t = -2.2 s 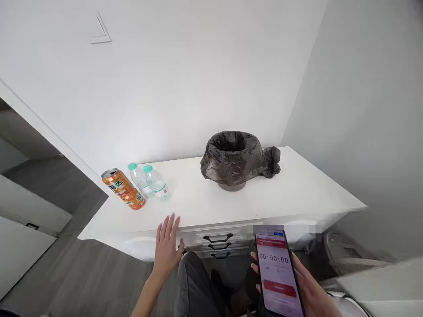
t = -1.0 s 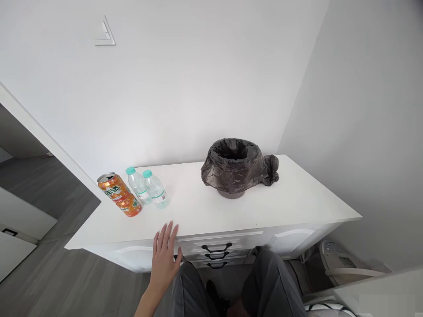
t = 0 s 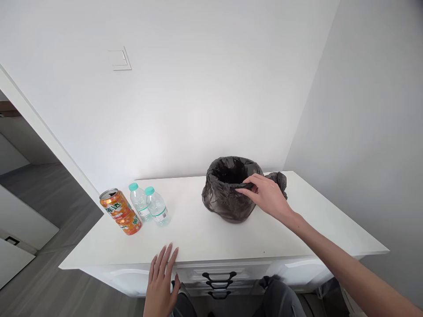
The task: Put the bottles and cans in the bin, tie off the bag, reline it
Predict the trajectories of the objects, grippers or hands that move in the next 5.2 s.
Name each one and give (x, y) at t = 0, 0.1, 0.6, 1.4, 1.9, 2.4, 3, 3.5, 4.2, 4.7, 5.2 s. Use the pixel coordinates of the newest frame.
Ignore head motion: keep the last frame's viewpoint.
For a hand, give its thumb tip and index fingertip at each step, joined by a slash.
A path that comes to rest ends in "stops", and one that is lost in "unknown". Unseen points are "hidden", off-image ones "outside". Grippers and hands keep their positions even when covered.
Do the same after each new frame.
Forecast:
clear plastic bottle with teal cap: (157, 207) (157, 207) (157, 207) (160, 209) (178, 161) (228, 187) (226, 191) stops
orange soda can: (114, 203) (114, 203) (114, 203) (114, 203) (114, 203) (114, 203) (114, 205) (104, 204) (215, 171) (247, 195) (247, 195)
small purple-brown bin: (233, 192) (231, 198) (233, 210) stops
black plastic bin bag: (231, 188) (230, 194) (232, 202) stops
left hand: (175, 273)/(178, 250) (176, 271)/(179, 249) (166, 256)/(166, 243) (163, 194)/(159, 192) (164, 152)/(158, 146) (229, 175)/(224, 169) (117, 190)/(110, 184) (108, 194)/(100, 187) (214, 170)/(202, 146) (214, 164)/(211, 154) (147, 190)/(141, 184)
right hand: (239, 188)/(243, 187) (238, 194)/(243, 193) (270, 220)/(271, 211) (269, 229)/(267, 229) stops

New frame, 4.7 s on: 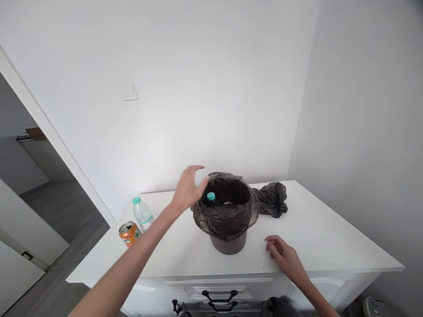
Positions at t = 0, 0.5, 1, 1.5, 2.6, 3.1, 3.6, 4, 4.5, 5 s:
clear plastic bottle with teal cap: (143, 215) (145, 221) (172, 165) (213, 202) stops
orange soda can: (130, 234) (130, 234) (130, 234) (130, 234) (191, 196) (228, 198) (228, 213) stops
left hand: (207, 179)/(204, 169) (149, 204)/(144, 198) (160, 156)/(159, 148) (192, 194)/(192, 187) (190, 191)/(181, 175) (230, 188)/(223, 171) (176, 225)/(172, 219) (176, 244)/(170, 233) stops

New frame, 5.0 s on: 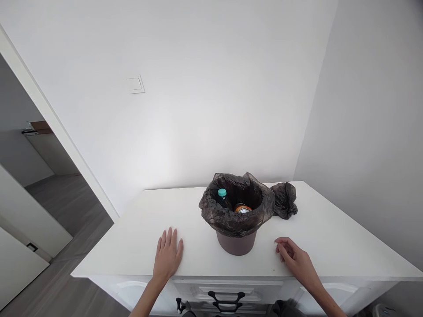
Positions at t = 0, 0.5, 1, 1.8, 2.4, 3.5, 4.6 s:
black plastic bin bag: (237, 214) (237, 214) (237, 214) (229, 206) (234, 195) (223, 212) (231, 204)
left hand: (181, 243)/(176, 230) (181, 244)/(177, 232) (186, 229)/(187, 225) (201, 192)/(196, 190) (173, 192)/(157, 186) (152, 238)/(160, 227) (227, 184)/(217, 172)
right hand: (279, 246)/(276, 245) (278, 247)/(276, 246) (278, 215)/(272, 216) (264, 194)/(282, 213) (311, 184)/(320, 205) (297, 227)/(290, 232) (233, 171)/(237, 185)

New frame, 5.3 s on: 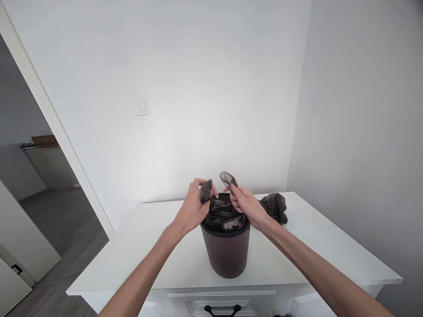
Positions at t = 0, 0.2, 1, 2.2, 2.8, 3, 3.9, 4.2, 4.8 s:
black plastic bin bag: (225, 213) (216, 213) (229, 214) (222, 215) (222, 214) (221, 217) (222, 225) (227, 225) (222, 222)
left hand: (214, 192)/(218, 195) (211, 200)/(218, 202) (220, 206)/(225, 212) (211, 195)/(209, 193) (229, 197)/(227, 191) (224, 196)/(224, 198) (215, 206)/(218, 215) (218, 211)/(223, 214) (210, 203)/(212, 213)
right hand: (226, 189)/(224, 191) (216, 221)/(211, 203) (226, 204)/(234, 215) (235, 173)/(229, 184) (226, 193)/(222, 182) (219, 202)/(226, 215) (208, 215)/(208, 208) (213, 193)/(211, 200) (232, 213)/(216, 203)

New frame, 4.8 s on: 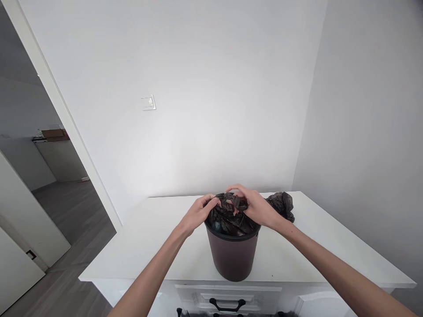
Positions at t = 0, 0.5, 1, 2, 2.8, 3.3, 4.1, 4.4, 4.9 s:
small purple-brown bin: (233, 245) (233, 245) (233, 245) (224, 247) (221, 239) (225, 225) (219, 213) stops
black plastic bin bag: (231, 217) (220, 220) (224, 223) (218, 219) (252, 180) (288, 203) (331, 230) (326, 231) (326, 231)
black plastic bin bag: (281, 206) (281, 206) (281, 206) (281, 206) (281, 206) (281, 206) (281, 206) (281, 206) (249, 204)
left hand: (220, 198)/(221, 208) (223, 187)/(230, 196) (210, 191)/(212, 199) (223, 229)/(216, 214) (220, 234)/(208, 226) (226, 226)/(219, 219) (216, 215)/(208, 212) (220, 218)/(214, 214) (219, 219)/(216, 213)
right hand: (242, 209)/(226, 199) (235, 197)/(224, 197) (241, 225)/(237, 220) (228, 206)/(237, 211) (273, 154)/(273, 155) unknown

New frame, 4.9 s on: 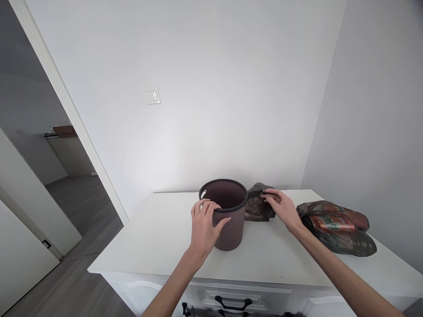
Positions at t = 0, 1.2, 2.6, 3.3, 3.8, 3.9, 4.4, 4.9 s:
small purple-brown bin: (225, 215) (218, 236) stops
black plastic bin bag: (259, 203) hidden hidden outside hidden (202, 227) (221, 222) (231, 228)
left hand: (226, 218)/(222, 211) (252, 300)/(263, 311) outside unknown

